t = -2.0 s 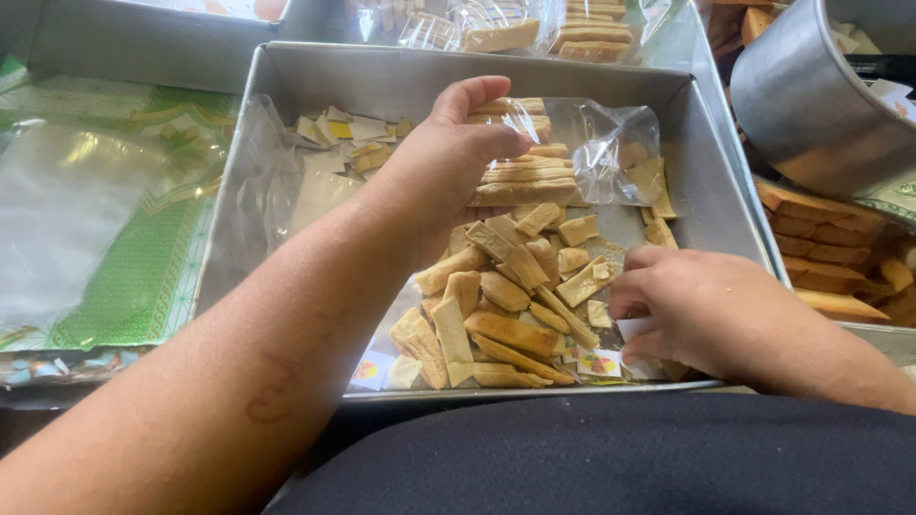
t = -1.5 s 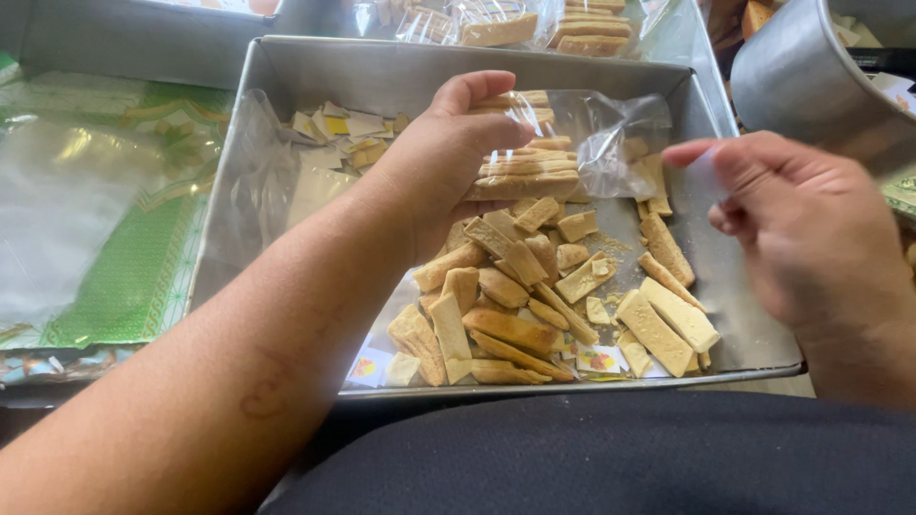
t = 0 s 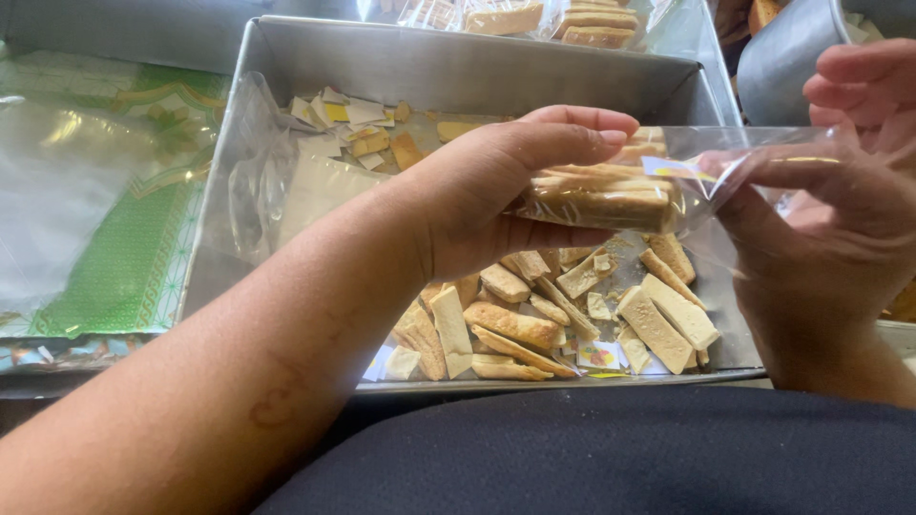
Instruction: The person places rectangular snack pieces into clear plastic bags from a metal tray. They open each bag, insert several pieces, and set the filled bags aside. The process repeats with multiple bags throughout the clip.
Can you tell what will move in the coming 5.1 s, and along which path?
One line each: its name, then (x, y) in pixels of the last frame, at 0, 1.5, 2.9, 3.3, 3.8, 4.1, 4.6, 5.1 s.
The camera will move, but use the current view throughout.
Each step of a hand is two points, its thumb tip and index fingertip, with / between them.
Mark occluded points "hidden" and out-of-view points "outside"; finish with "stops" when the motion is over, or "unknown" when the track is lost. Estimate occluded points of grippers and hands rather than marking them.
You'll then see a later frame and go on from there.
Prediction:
clear plastic bag filled with biscuit sticks: (637, 179) (616, 174) (637, 90) (651, 56) outside outside (538, 8) outside
small white paper label with colored logo: (673, 169) (620, 167) (620, 88) (647, 79) outside outside (545, 32) (544, 20)
left hand: (616, 135)/(635, 133) (602, 141)/(613, 127) (553, 92)/(528, 100) (557, 88)/(532, 85) (543, 77)/(544, 10) (528, 58)/outside (525, 79)/(500, 37) (416, 347)/(386, 274)
right hand: (708, 174)/(729, 191) (671, 193)/(679, 172) (669, 118)/(596, 138) (658, 117)/(604, 121) (640, 34)/(623, 15) (616, 13)/outside (601, 5)/(586, 10) (532, 312)/(491, 256)

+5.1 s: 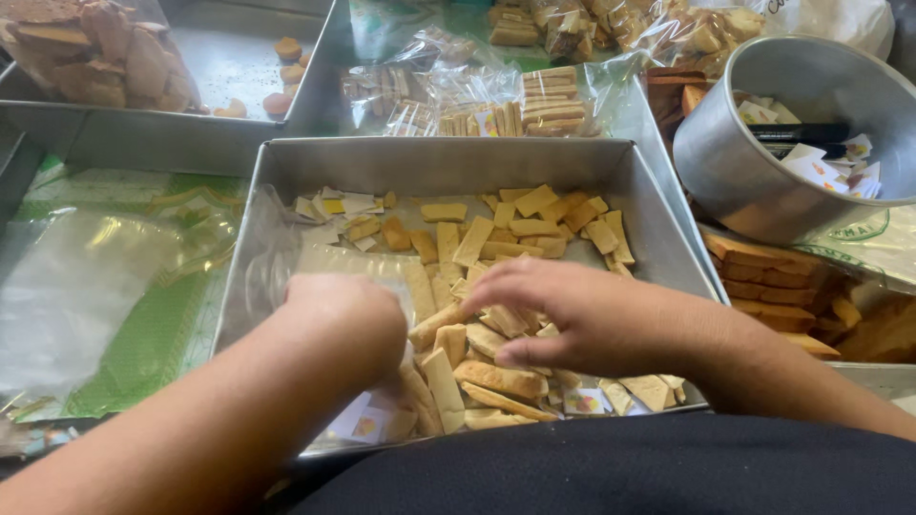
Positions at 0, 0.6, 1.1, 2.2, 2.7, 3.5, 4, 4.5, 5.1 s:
clear plastic bag: (365, 279) (396, 302) (548, 241) (610, 319) (668, 255) (536, 171) (475, 171) (425, 138) (434, 143)
left hand: (404, 396)/(376, 330) (392, 284)/(400, 286) (562, 193)/(507, 150) (568, 171)/(568, 214) (568, 202)/(583, 217) (584, 159)/(602, 179) (414, 131)/(437, 144) (333, 113)/(382, 115) (353, 119)/(392, 123)
right hand: (501, 358)/(465, 309) (502, 309)/(486, 229) (581, 215)/(575, 190) (616, 196)/(603, 226) (679, 174)/(613, 232) (561, 289)/(522, 200) (561, 356)/(531, 343) (527, 288)/(488, 242) (482, 327)/(446, 298)

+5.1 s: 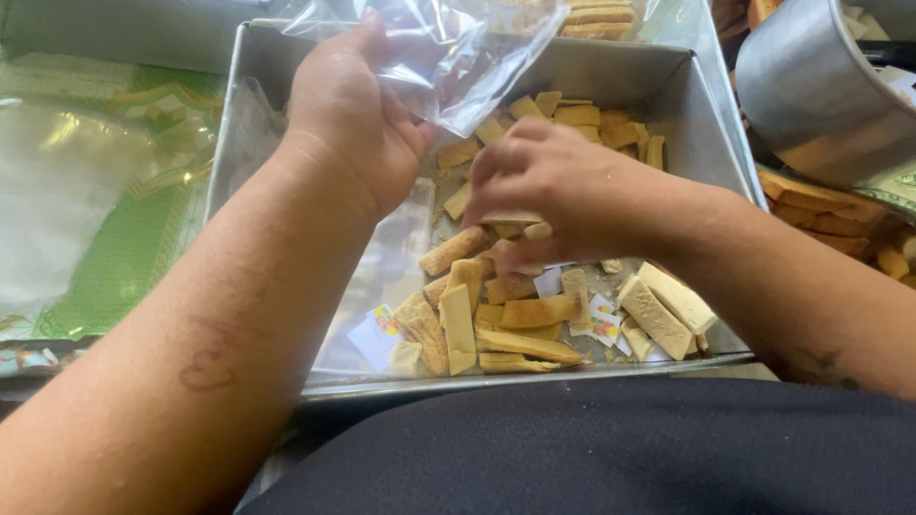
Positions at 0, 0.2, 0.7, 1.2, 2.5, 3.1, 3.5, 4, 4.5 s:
clear plastic bag: (458, 57) (479, 82) (506, 61) (469, 65) (467, 77) (466, 92) (484, 149) (539, 130) (511, 118)
left hand: (366, 18)/(411, 27) (400, 34)/(446, 54) (416, 19)/(468, 45) (388, 33)/(441, 44) (385, 56)/(443, 63) (398, 67)/(436, 73) (453, 89)/(454, 123) (469, 57)/(482, 89) (436, 65)/(456, 82)
right hand: (498, 271)/(461, 238) (545, 306)/(472, 274) (573, 320)/(513, 299) (487, 302)/(436, 276) (478, 234)/(453, 249) (534, 227)/(528, 195) (611, 245)/(609, 212) (654, 342)/(689, 284) (643, 251)/(638, 193)

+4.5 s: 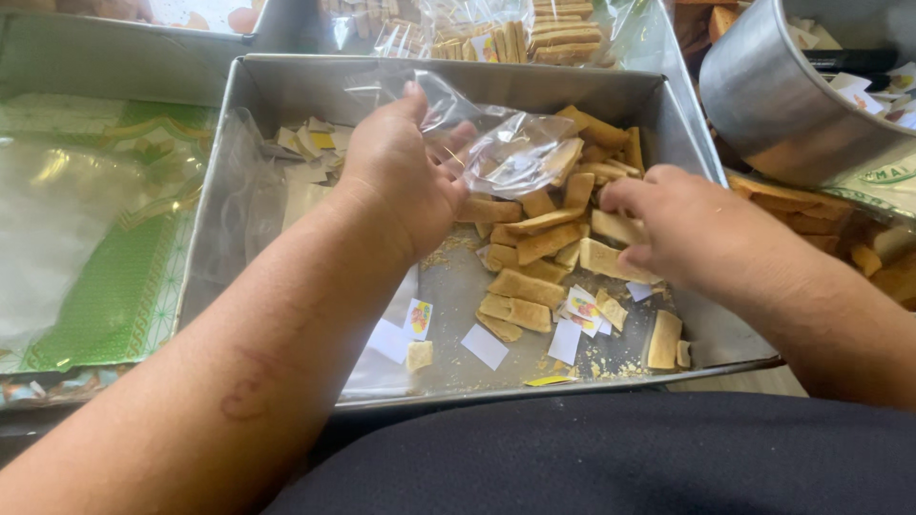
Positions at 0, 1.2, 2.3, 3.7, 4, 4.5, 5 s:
clear plastic bag: (487, 136) (501, 154) (495, 154) (505, 130) (543, 118) (504, 121) (532, 113)
small stack of rectangular biscuit sticks: (615, 243) (598, 275) (537, 230) (614, 162) (581, 136) (530, 163) (533, 144)
left hand: (411, 88)/(432, 103) (424, 104)/(446, 124) (411, 110)/(438, 131) (429, 96)/(469, 112) (536, 105)/(541, 116) (507, 114)/(514, 120) (524, 97)/(529, 101)
right hand: (620, 259)/(613, 204) (609, 295)/(607, 260) (554, 238)/(538, 229) (632, 198)/(614, 138) (580, 169)/(588, 122) (527, 210)/(544, 132) (539, 197)/(581, 133)

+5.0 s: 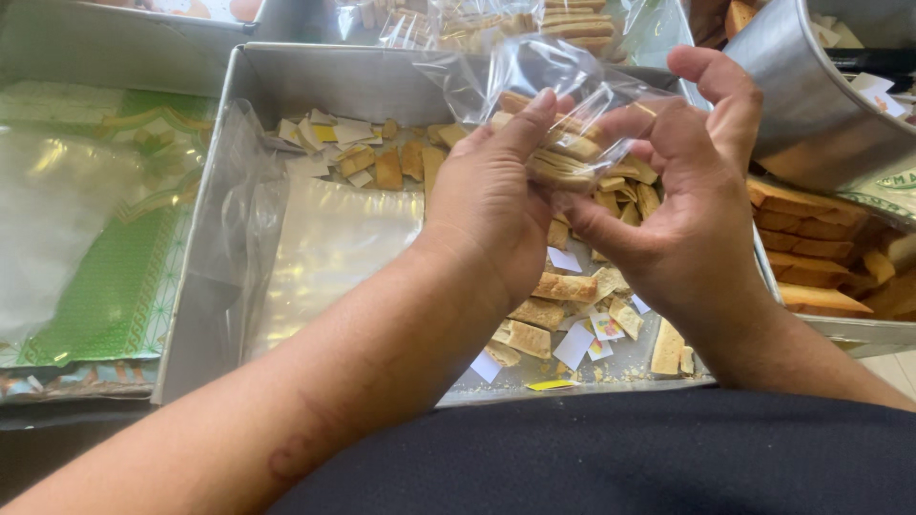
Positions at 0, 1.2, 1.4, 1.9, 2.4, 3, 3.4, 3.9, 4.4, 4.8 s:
clear plastic bag: (551, 112) (586, 143) (595, 144) (658, 171) (620, 180) (617, 186) (634, 186) (639, 201) (620, 188) (614, 176)
small stack of rectangular biscuit sticks: (551, 143) (525, 123) (535, 128) (608, 191) (571, 200) (561, 210) (573, 210) (576, 227) (560, 215) (553, 205)
left hand: (544, 94)/(546, 99) (563, 113)/(569, 128) (585, 109)/(589, 137) (578, 72)/(601, 139) (574, 145)/(576, 173) (571, 146)/(580, 171) (584, 151)/(591, 180) (590, 176)/(591, 201) (570, 155)/(581, 182) (566, 150)/(577, 174)
right hand: (557, 197)/(602, 133) (568, 194)/(588, 111) (585, 186)/(605, 91) (711, 122)/(698, 111) (642, 169)/(624, 136) (642, 188)/(620, 180) (651, 168)/(629, 146) (653, 178)/(634, 153) (632, 209)/(618, 175) (623, 210)/(607, 187)

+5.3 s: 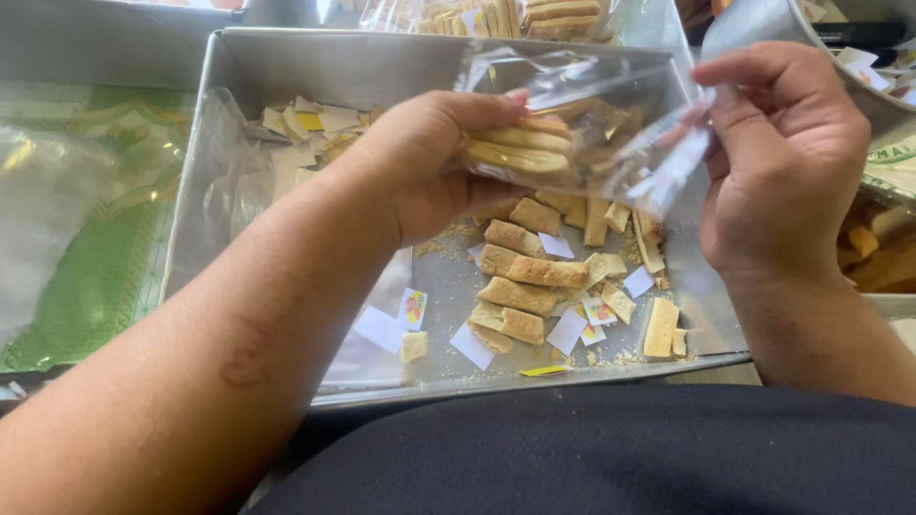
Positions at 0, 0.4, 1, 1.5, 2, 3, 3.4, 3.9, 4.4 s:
clear plastic bag: (580, 129) (555, 104) (552, 117) (561, 139) (568, 136) (570, 134) (593, 135) (553, 145) (553, 143)
small stack of rectangular biscuit sticks: (518, 150) (488, 131) (489, 151) (497, 165) (501, 157) (513, 162) (527, 166) (493, 166) (495, 172)
left hand: (520, 91)/(534, 114) (481, 76)/(498, 89) (487, 94)/(505, 115) (501, 111)/(520, 128) (503, 102)/(521, 123) (508, 108)/(526, 126) (520, 113)/(536, 130) (490, 117)/(506, 131) (494, 118)/(518, 138)
right hand: (714, 84)/(707, 78) (576, 239)/(548, 160) (571, 192)/(592, 117) (582, 219)/(607, 138) (587, 218)/(603, 126) (566, 219)/(544, 177) (564, 204)/(553, 183) (568, 226)/(562, 190) (570, 215)/(562, 189)

